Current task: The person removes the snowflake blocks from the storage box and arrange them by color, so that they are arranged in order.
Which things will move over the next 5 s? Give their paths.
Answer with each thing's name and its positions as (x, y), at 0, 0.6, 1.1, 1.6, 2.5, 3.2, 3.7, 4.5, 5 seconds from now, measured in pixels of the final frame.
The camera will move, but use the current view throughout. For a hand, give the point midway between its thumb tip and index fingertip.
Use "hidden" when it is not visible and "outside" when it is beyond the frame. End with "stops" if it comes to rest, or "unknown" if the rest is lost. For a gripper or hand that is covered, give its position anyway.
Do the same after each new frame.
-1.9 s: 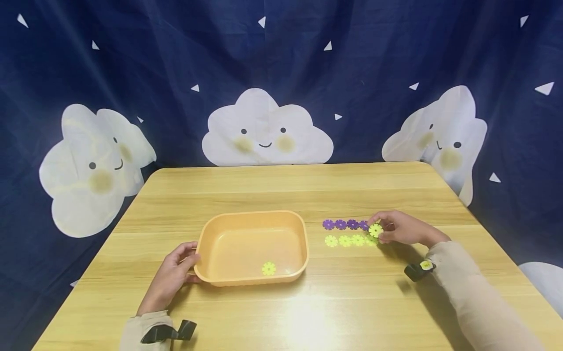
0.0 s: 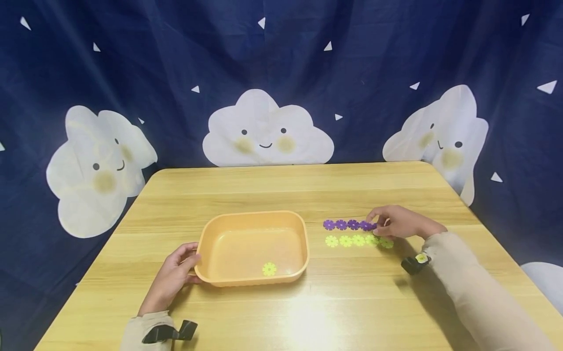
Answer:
yellow snowflake block: (269, 269) (269, 269) (269, 269) (269, 269) (269, 269) (265, 253) (264, 252) stops
right hand: (370, 229) (336, 221) (309, 222) (286, 225) (258, 263) (252, 250) (260, 248) stops

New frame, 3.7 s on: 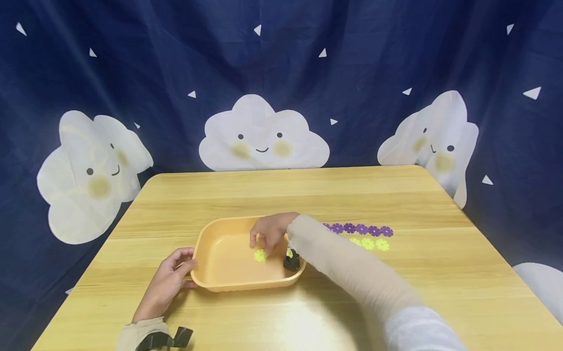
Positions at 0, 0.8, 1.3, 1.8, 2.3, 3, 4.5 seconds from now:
yellow snowflake block: (260, 255) (260, 254) (259, 253) (262, 241) (281, 230) (309, 219) (371, 232)
right hand: (257, 252) (262, 256) (259, 253) (258, 244) (279, 233) (307, 224) (369, 236)

